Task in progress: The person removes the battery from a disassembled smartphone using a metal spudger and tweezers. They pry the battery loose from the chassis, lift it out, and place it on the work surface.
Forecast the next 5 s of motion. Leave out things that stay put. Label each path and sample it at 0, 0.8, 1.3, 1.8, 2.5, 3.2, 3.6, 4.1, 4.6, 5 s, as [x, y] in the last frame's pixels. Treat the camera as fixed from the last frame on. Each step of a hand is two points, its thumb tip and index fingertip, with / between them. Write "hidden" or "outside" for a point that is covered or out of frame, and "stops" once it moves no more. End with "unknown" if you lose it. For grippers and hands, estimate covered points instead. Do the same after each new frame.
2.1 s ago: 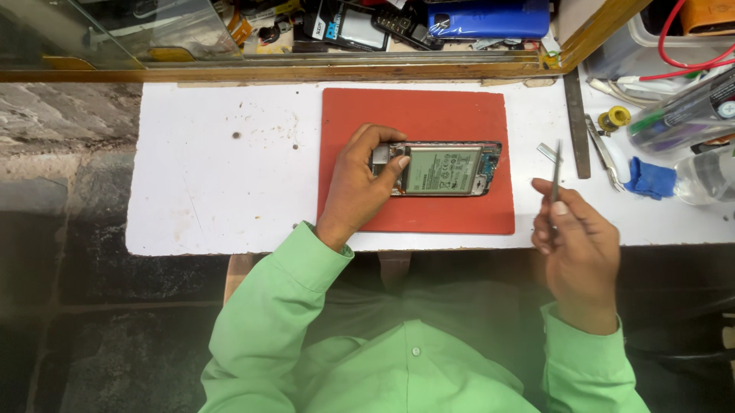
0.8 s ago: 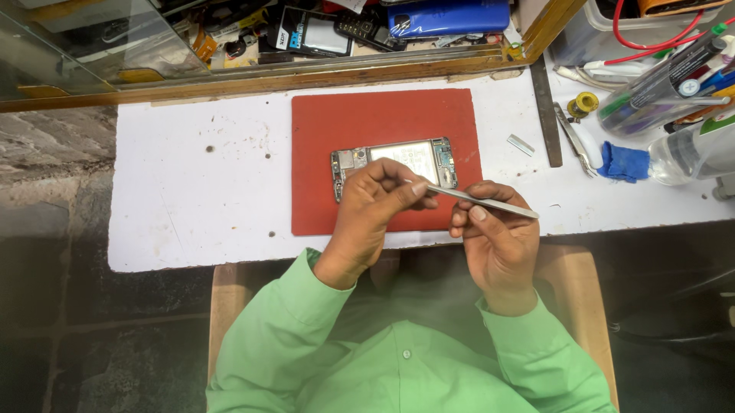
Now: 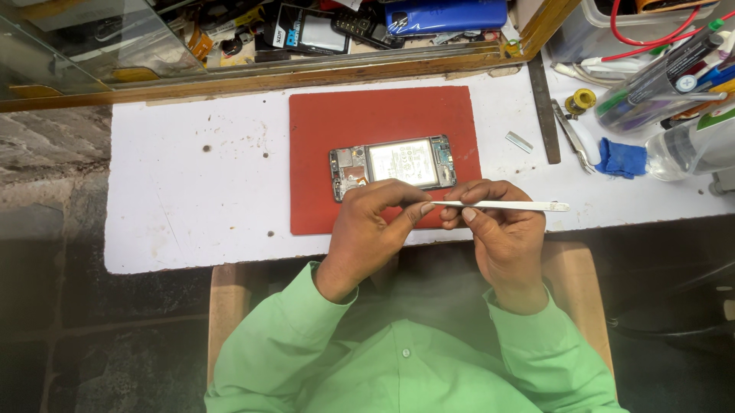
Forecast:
metal tweezers: [500, 205] [496, 208] [490, 210] [494, 206] [515, 186] [548, 147] [527, 147] [523, 165] [526, 162] [508, 177]
left hand: [425, 206]/[427, 201] [423, 210]/[422, 205] [415, 212]/[415, 206] [418, 209]/[418, 205] [441, 213]/[427, 190] [412, 196]/[394, 136] [410, 181]/[403, 135] stops
right hand: [466, 209]/[469, 198] [463, 211]/[465, 199] [460, 214]/[458, 202] [461, 208]/[461, 198] [498, 194]/[503, 169] [518, 148]/[536, 130] [489, 150]/[513, 133] [487, 159]/[512, 148] [489, 157]/[515, 148] [473, 164]/[498, 158]

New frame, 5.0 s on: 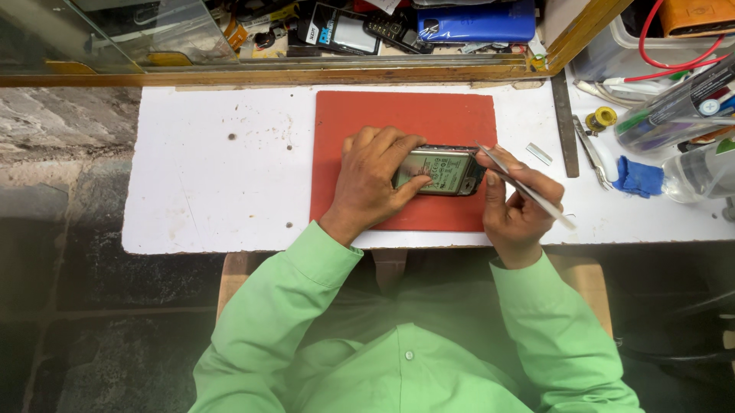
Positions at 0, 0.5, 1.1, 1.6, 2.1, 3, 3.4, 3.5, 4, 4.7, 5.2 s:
metal tweezers: [525, 188] [527, 147] [537, 177] [532, 173] [469, 160] [453, 144] [445, 100] [446, 103] [450, 109] [466, 132] [449, 106]
left hand: [427, 183]/[421, 144] [427, 179]/[422, 146] [415, 163]/[393, 120] [416, 161]/[400, 136] [415, 161]/[402, 135] [421, 168]/[401, 143] [421, 168]/[396, 149] [422, 170]/[398, 151] [432, 182]/[409, 141] [430, 190]/[412, 144] [431, 190]/[413, 141]
right hand: [491, 173]/[517, 168] [495, 158]/[515, 141] [498, 171]/[504, 158] [484, 168]/[488, 156] [434, 158]/[436, 145] [425, 147]/[426, 139] [418, 131]/[415, 126] [421, 132]/[416, 125] [421, 133]/[418, 125] [432, 136]/[432, 133] [422, 123]/[425, 124]

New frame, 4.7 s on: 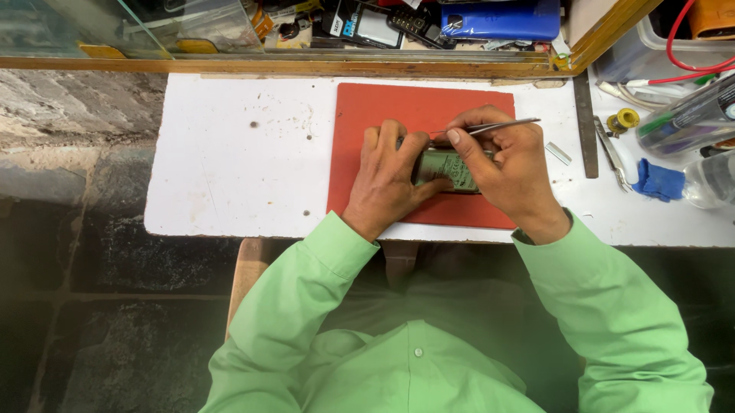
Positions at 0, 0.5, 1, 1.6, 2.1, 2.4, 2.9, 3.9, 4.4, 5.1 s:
metal tweezers: [485, 128] [468, 102] [471, 104] [473, 101] [471, 93] [478, 112] [479, 104] [517, 131] [498, 100] [541, 143]
left hand: [444, 186]/[429, 139] [445, 187]/[430, 137] [450, 200]/[431, 138] [447, 201]/[429, 146] [450, 198]/[434, 141] [453, 199]/[436, 144] [454, 201]/[439, 149] [464, 200]/[454, 151] [463, 202]/[454, 152] [462, 206]/[456, 153]
right hand: [451, 131]/[450, 129] [441, 118]/[443, 120] [443, 119]/[443, 123] [447, 120]/[446, 120] [445, 118]/[444, 120] [451, 131]/[452, 129] [458, 129]/[459, 126] [480, 142]/[479, 136] [470, 135]/[469, 131] [493, 148]/[498, 142]

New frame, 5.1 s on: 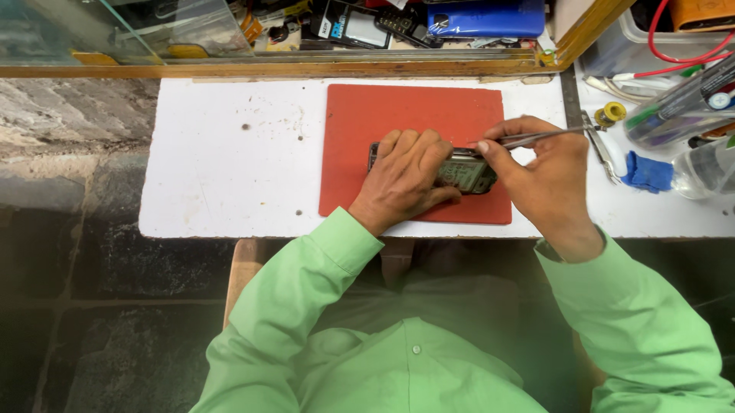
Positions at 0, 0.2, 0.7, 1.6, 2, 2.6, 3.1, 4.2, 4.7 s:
metal tweezers: [529, 138] [531, 141] [514, 108] [516, 121] [535, 131] [525, 129] [520, 106] [536, 124] [522, 142]
left hand: [455, 203]/[447, 150] [455, 203]/[448, 152] [455, 198]/[452, 150] [466, 198]/[464, 147] stops
right hand: [483, 144]/[488, 138] [487, 148]/[490, 140] [478, 142]/[485, 138] [489, 131]/[489, 117] [502, 133]/[507, 123] [502, 135]/[505, 129] [491, 130]/[490, 127] [503, 135]/[504, 129] [492, 147]/[496, 139]

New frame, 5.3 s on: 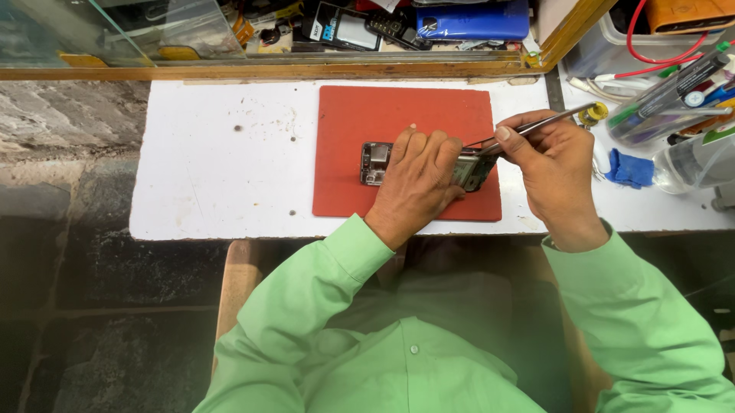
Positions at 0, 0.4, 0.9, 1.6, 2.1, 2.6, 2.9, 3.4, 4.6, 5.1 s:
metal tweezers: [529, 127] [525, 128] [513, 129] [580, 175] [553, 206] [546, 144] [533, 159] [507, 111] [459, 95] [460, 96]
left hand: [461, 198]/[459, 144] [462, 198]/[459, 147] [463, 196]/[455, 149] [461, 192]/[453, 147] [462, 193]/[453, 147] [462, 195]/[456, 143] [463, 196]/[457, 144] [462, 196]/[451, 142] [449, 192]/[427, 138] [450, 193]/[431, 139]
right hand: [502, 132]/[504, 125] [494, 137]/[500, 127] [478, 145]/[481, 136] [570, 155]/[553, 154] [546, 182]/[520, 166] [507, 160]/[503, 150] [493, 160]/[494, 151] [481, 140]/[478, 132] [450, 110]/[450, 108] [452, 106]/[453, 107]

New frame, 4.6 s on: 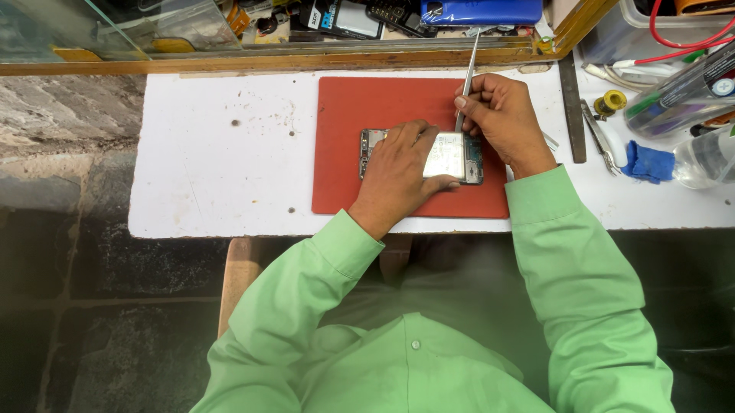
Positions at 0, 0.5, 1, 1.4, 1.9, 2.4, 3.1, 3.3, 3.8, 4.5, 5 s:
metal tweezers: [467, 84] [468, 84] [465, 81] [464, 81] [469, 80] [458, 83] [465, 76] [466, 78] [468, 78] [524, 124] [517, 160]
left hand: [455, 186]/[433, 130] [456, 187]/[436, 131] [458, 186]/[438, 131] [460, 185]/[438, 130] [461, 187]/[440, 131] [459, 186]/[439, 130] [459, 186]/[439, 129] [458, 186]/[438, 127] [455, 188]/[416, 127] [442, 167]/[403, 122] [411, 132]/[394, 121]
right hand: [458, 100]/[457, 97] [459, 96]/[460, 97] [456, 95]/[461, 96] [456, 99]/[462, 100] [459, 92]/[463, 93] [448, 95]/[454, 98] [454, 98]/[461, 84] [456, 95]/[461, 69] [457, 89]/[457, 85] [490, 135]/[494, 124] [488, 153]/[490, 143]

